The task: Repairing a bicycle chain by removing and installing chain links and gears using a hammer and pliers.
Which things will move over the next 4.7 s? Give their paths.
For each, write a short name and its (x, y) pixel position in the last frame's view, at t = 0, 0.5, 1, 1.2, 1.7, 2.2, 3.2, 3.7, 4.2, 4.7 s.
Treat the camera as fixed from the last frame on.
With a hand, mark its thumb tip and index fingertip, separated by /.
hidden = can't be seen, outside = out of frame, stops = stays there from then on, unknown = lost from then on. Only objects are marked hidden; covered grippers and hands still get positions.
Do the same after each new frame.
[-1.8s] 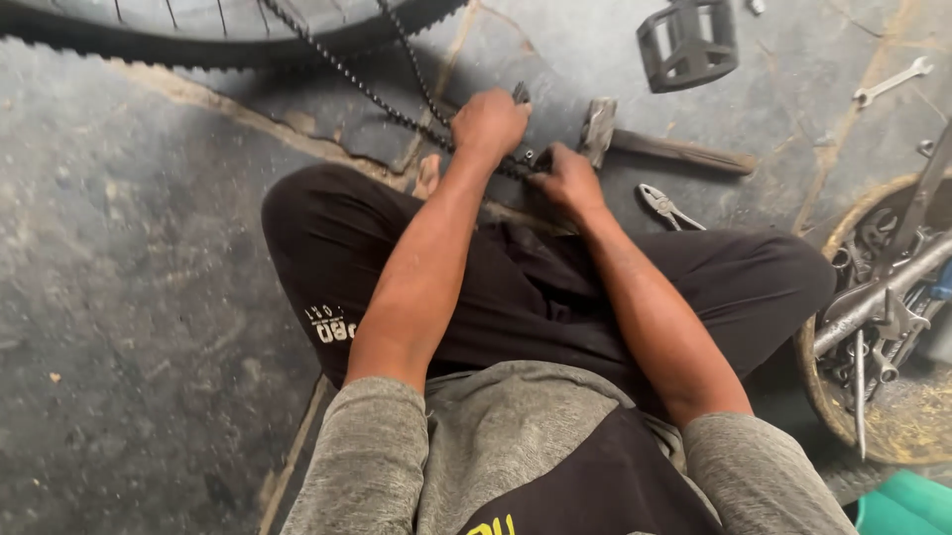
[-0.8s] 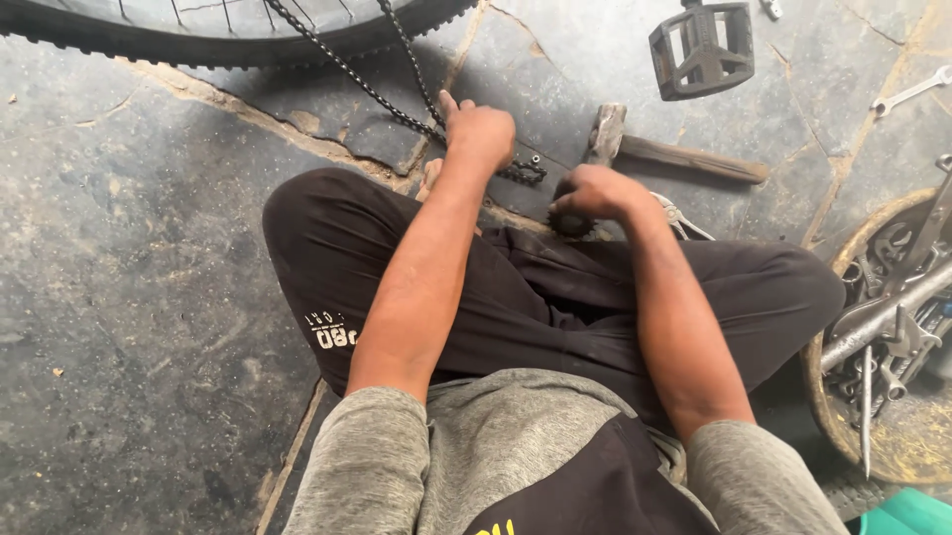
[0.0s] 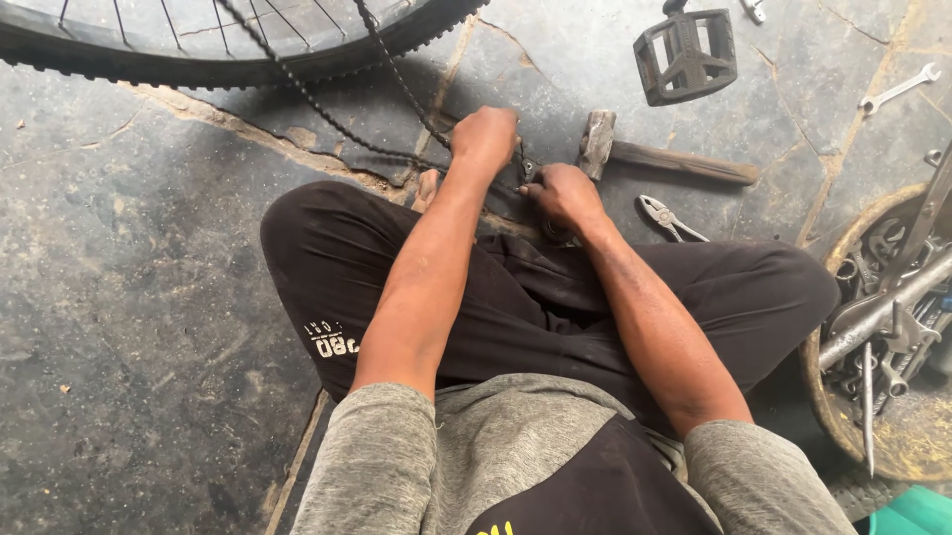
small black toothed sprocket: (556, 229) (556, 229) (556, 229) (556, 229) hidden hidden hidden (559, 229) (563, 161) (549, 155)
left hand: (514, 137)/(506, 128) (516, 136)/(507, 125) (518, 138)/(504, 128) (520, 137)/(506, 128) (518, 137)/(506, 126) (518, 135)/(507, 124) (508, 151)/(512, 126) (502, 155)/(516, 118) (525, 160)/(516, 123) (528, 168)/(526, 138)
right hand: (521, 189)/(534, 189) (528, 187)/(548, 188) (526, 184)/(550, 183) (525, 182)/(546, 184) (527, 180)/(548, 183) (535, 201)/(532, 162) (529, 206)/(529, 169) (569, 212)/(571, 202) (568, 165)/(586, 150) (557, 160)/(567, 143)

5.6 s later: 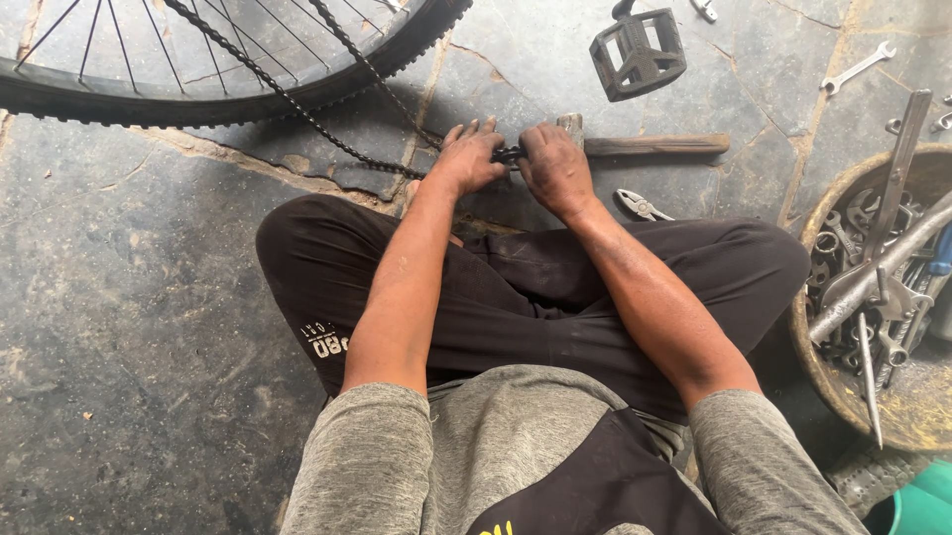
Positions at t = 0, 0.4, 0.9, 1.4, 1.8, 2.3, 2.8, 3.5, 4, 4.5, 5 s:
wooden-handled hammer: (629, 146) (629, 146) (630, 146) (634, 147) (607, 98) (605, 142) (637, 144) (637, 145) (634, 143) (584, 130) (617, 136)
right hand: (520, 158)/(527, 145) (519, 156)/(523, 131) (623, 172)/(633, 139) (608, 161)/(624, 140) (596, 137)/(607, 104) (579, 159)/(597, 131) (601, 160)/(624, 141) (602, 161)/(626, 142) (601, 159)/(621, 136) (575, 143)/(588, 124) (588, 154)/(619, 133)

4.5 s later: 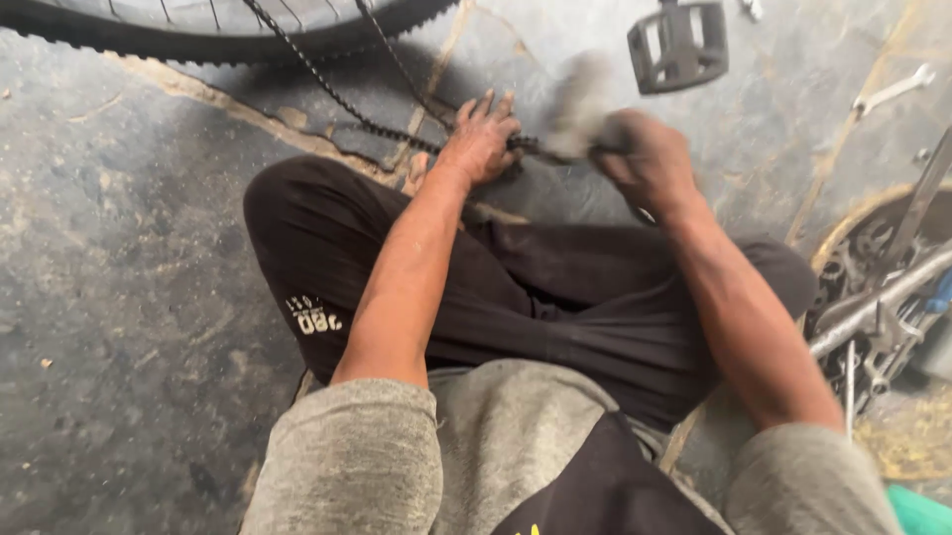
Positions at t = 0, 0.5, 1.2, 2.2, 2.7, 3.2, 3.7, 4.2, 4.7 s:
wooden-handled hammer: (610, 131) (639, 140) (618, 156) (643, 171) stops
left hand: (512, 153)/(515, 131) (519, 158)/(514, 134) (510, 159)/(506, 135) (515, 148)/(501, 117) (513, 148)/(496, 113) (511, 154)/(498, 122) (506, 152)/(500, 131) (487, 151)/(488, 133) (493, 160)/(489, 145)
right hand: (599, 143)/(613, 125) (608, 155)/(639, 136) (588, 167)/(612, 146) (521, 179)/(522, 172) (508, 183)/(514, 177) (520, 157)/(525, 139) (516, 164)/(519, 148) (516, 163)/(521, 146) (525, 161)/(523, 143)

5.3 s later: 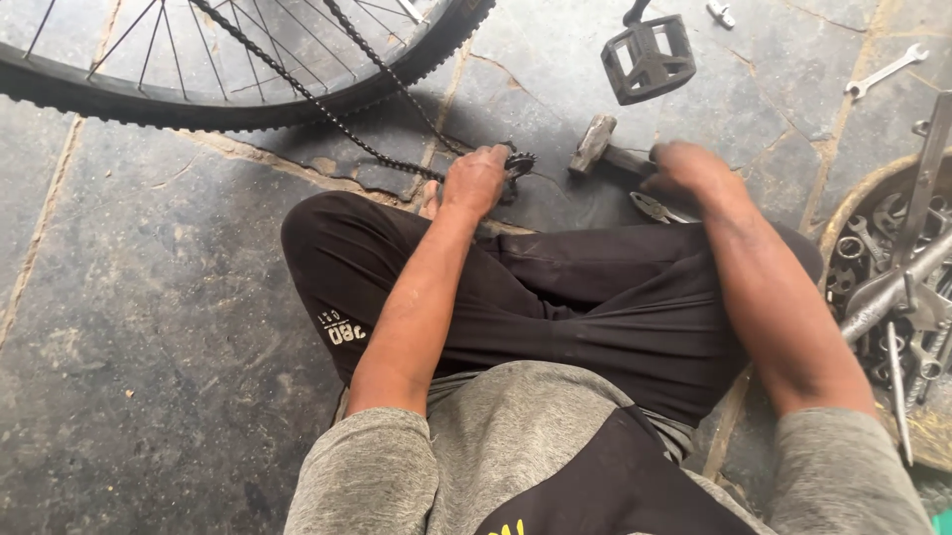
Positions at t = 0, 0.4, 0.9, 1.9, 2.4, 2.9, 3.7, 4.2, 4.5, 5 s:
wooden-handled hammer: (644, 166) (641, 162) (652, 153) (607, 162) (647, 159) (641, 159) (647, 167) stops
small black toothed sprocket: (518, 163) (519, 164) (518, 169) (514, 168) (516, 171) (517, 150) (497, 120) (488, 96) stops
left hand: (505, 169)/(500, 156) (504, 170)/(501, 157) (493, 167)/(499, 162) (500, 169)/(500, 165) (509, 178)/(498, 166) (513, 160)/(501, 148) (495, 126)/(483, 117) (490, 106)/(481, 111) (491, 102)/(484, 110) (496, 105)/(489, 111)
right hand: (643, 187)/(656, 165) (630, 186)/(649, 167) (631, 165)/(641, 146) (582, 171)/(587, 149) (616, 169)/(625, 151) (620, 169)/(636, 155) (583, 166)/(581, 144) (540, 202)/(511, 173) (537, 185)/(526, 171) (532, 197)/(510, 181)

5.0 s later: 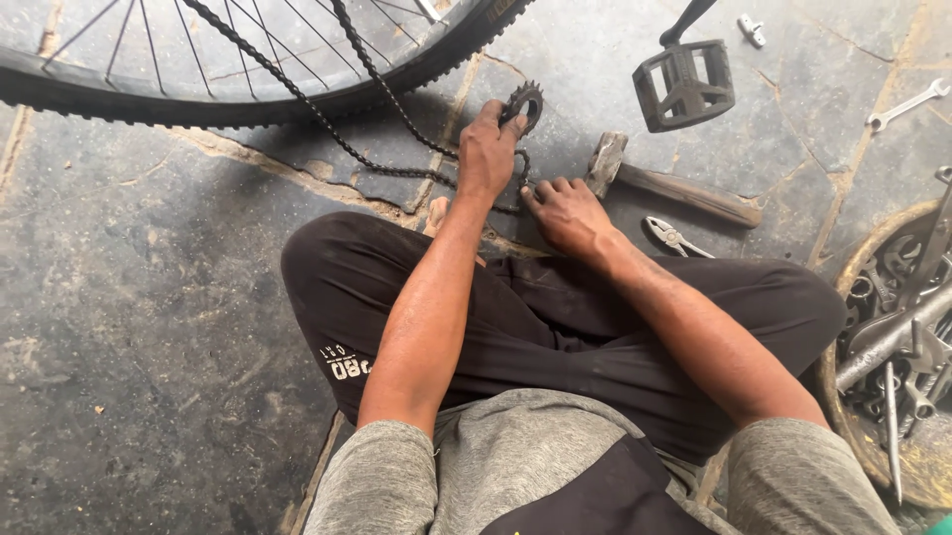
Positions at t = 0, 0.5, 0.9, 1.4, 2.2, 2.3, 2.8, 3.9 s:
black bicycle chain: (428, 174) (428, 174) (404, 175) (409, 181) (401, 179) (403, 176) (418, 195) (408, 170)
small black toothed sprocket: (522, 108) (553, 169) (557, 223) hidden hidden hidden hidden (556, 228)
left hand: (522, 115)/(513, 119) (550, 169)/(537, 159) (536, 168)/(522, 152) (510, 156)/(507, 146) (513, 153)/(511, 146) (519, 155)/(516, 146) (528, 169)/(527, 166) (484, 154)/(486, 153)
right hand: (548, 210)/(525, 191) (565, 163)/(569, 144) (550, 207)/(545, 201) (529, 201)/(532, 150) (523, 191)/(520, 157) (529, 196)/(527, 161) (554, 199)/(551, 206) (533, 189)/(519, 162)

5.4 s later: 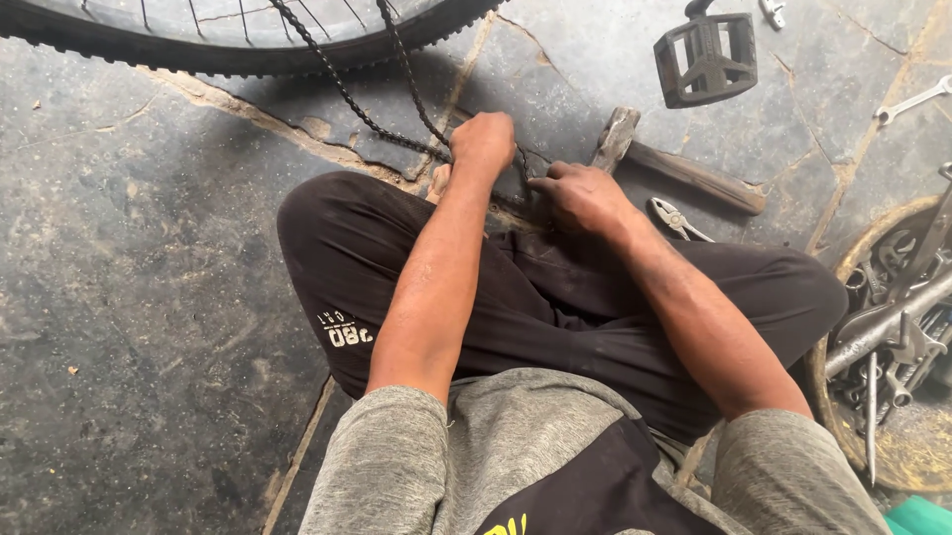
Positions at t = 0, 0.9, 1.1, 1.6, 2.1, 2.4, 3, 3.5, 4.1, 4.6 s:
black bicycle chain: (425, 149) (403, 161) (407, 172) (402, 160) (404, 161) (409, 159) (412, 157) (440, 160) stops
small black toothed sprocket: hidden hidden hidden hidden hidden hidden (567, 225) (568, 209) (548, 162) (545, 162)
left hand: (497, 143)/(497, 141) (511, 154)/(497, 147) (523, 160)/(508, 149) (517, 170)/(510, 154) (525, 186)/(522, 144) (533, 166)/(528, 144) (520, 188)/(524, 157) (527, 179)/(532, 152) stops
right hand: (558, 201)/(531, 181) (518, 190)/(534, 187) (520, 196)/(532, 196) (522, 177)/(529, 175) (529, 171)/(533, 170) (545, 185)/(554, 178) (580, 211)/(577, 200) (577, 209)/(585, 190) (559, 170)/(564, 155) (556, 170)/(558, 156)

